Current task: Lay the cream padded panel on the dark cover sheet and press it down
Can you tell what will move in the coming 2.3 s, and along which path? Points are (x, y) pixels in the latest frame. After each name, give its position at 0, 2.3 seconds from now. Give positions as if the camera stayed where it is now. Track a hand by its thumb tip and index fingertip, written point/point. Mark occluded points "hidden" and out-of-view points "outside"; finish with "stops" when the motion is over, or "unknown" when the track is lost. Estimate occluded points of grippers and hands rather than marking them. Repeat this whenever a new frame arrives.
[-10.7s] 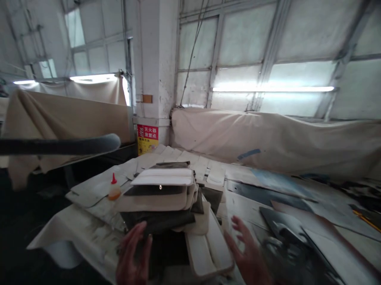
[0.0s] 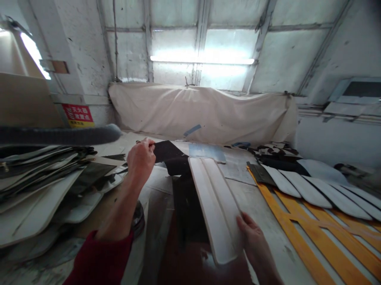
cream padded panel with olive fabric: (211, 207) (205, 214)
right hand: (236, 216)/(230, 211) (218, 225)/(220, 220)

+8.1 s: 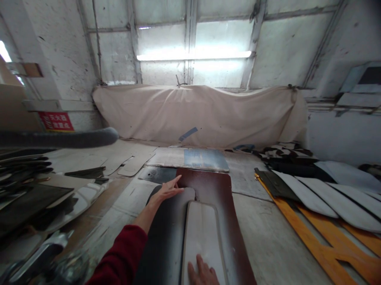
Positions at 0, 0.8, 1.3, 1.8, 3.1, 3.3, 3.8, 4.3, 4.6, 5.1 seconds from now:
cream padded panel with olive fabric: hidden hidden (202, 243) (203, 250) (200, 271) (202, 273) (204, 274) (205, 271) (204, 271) (203, 278)
dark cover sheet: hidden (165, 239) (165, 241) (162, 247) (144, 284) (146, 284) (147, 281) outside stops

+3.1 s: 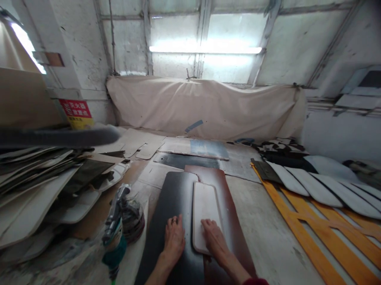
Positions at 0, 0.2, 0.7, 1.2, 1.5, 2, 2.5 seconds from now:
cream padded panel with olive fabric: (207, 212) (208, 212) (210, 212) (210, 211) (210, 211) (209, 213) (197, 221)
left hand: (181, 231)/(180, 216) (181, 233)/(182, 215) (183, 242)/(188, 229) (182, 245)/(186, 225) (183, 247)/(189, 230) (181, 239)/(185, 218) outside/(81, 281)
right hand: (211, 233)/(202, 223) (213, 236)/(201, 224) (206, 236)/(198, 233) (201, 245)/(199, 227) (208, 239)/(199, 229) (211, 240)/(201, 236) (179, 261)/(178, 240)

